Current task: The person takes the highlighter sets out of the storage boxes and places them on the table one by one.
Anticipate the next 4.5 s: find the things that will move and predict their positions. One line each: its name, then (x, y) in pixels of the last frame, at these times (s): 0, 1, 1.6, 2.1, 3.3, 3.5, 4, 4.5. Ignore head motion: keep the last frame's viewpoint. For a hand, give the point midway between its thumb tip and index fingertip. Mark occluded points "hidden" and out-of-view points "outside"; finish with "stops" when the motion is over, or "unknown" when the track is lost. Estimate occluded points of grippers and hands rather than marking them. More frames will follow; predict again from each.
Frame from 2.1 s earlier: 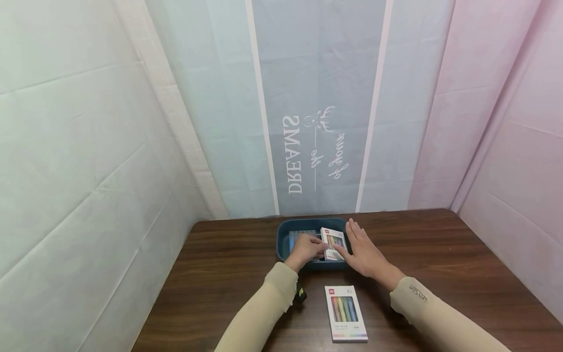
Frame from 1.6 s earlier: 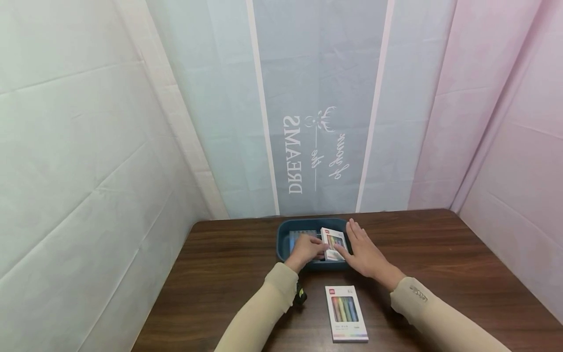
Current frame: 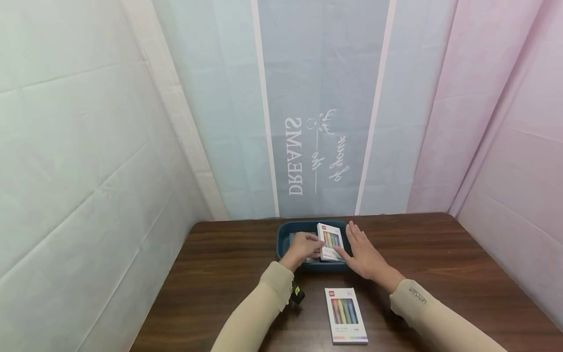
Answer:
white box of highlighters: (331, 242) (322, 237) (319, 234) (317, 237) (309, 249) (308, 251) (308, 259) (305, 268)
left hand: (327, 244) (316, 238) (312, 237) (309, 239) (300, 251) (299, 254) (299, 263) (296, 272)

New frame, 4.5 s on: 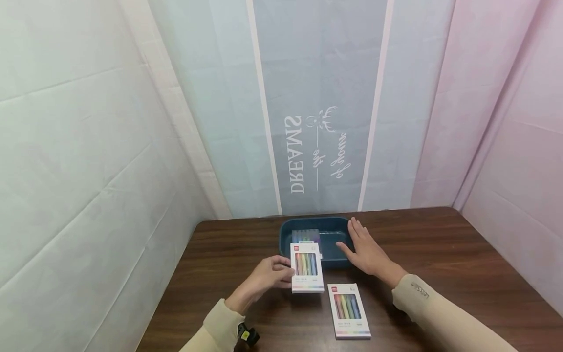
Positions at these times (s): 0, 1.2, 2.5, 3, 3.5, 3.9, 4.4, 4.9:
white box of highlighters: (307, 267) (308, 292) (310, 306) stops
left hand: (297, 271) (298, 298) (300, 311) (301, 312) stops

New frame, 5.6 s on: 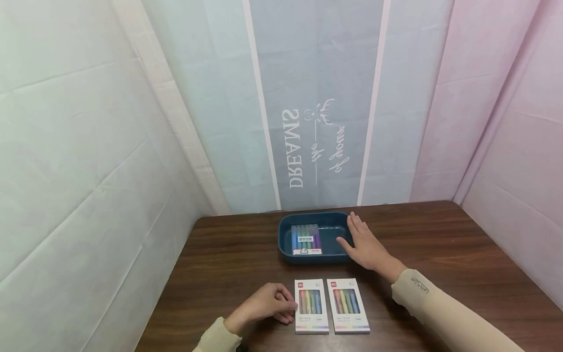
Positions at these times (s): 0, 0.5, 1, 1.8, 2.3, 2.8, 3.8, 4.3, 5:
left hand: (299, 310) (296, 301) (294, 291) (298, 263) (299, 249) (301, 239) (301, 236) (303, 242) (304, 245)

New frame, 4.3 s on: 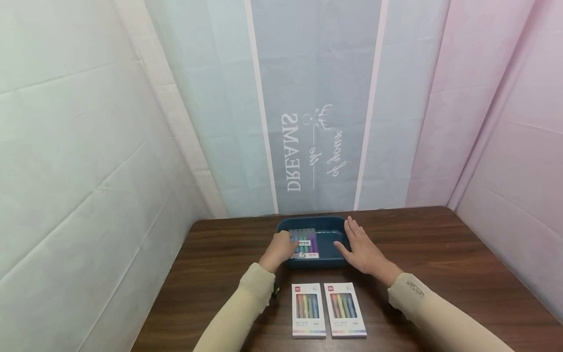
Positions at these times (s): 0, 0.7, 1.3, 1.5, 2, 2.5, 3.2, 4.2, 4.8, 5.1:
clear plastic pack of highlighters: (304, 243) (304, 243) (304, 242) (305, 242) (307, 241) (311, 242) (320, 242) (326, 241) stops
left hand: (300, 244) (301, 248) (303, 245) (304, 247) (306, 247) (310, 247) (317, 246) (320, 245) stops

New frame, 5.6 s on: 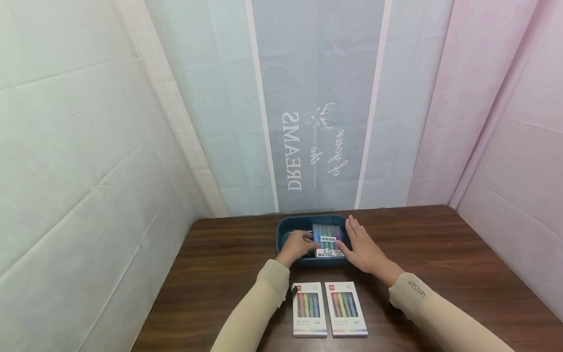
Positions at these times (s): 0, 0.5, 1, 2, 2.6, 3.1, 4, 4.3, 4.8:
clear plastic pack of highlighters: (329, 241) (329, 241) (329, 239) (328, 235) (325, 234) (321, 233) (310, 226) (307, 226) (305, 229)
left hand: (322, 243) (323, 244) (324, 244) (321, 237) (317, 236) (313, 235) (300, 229) (297, 228) (293, 231)

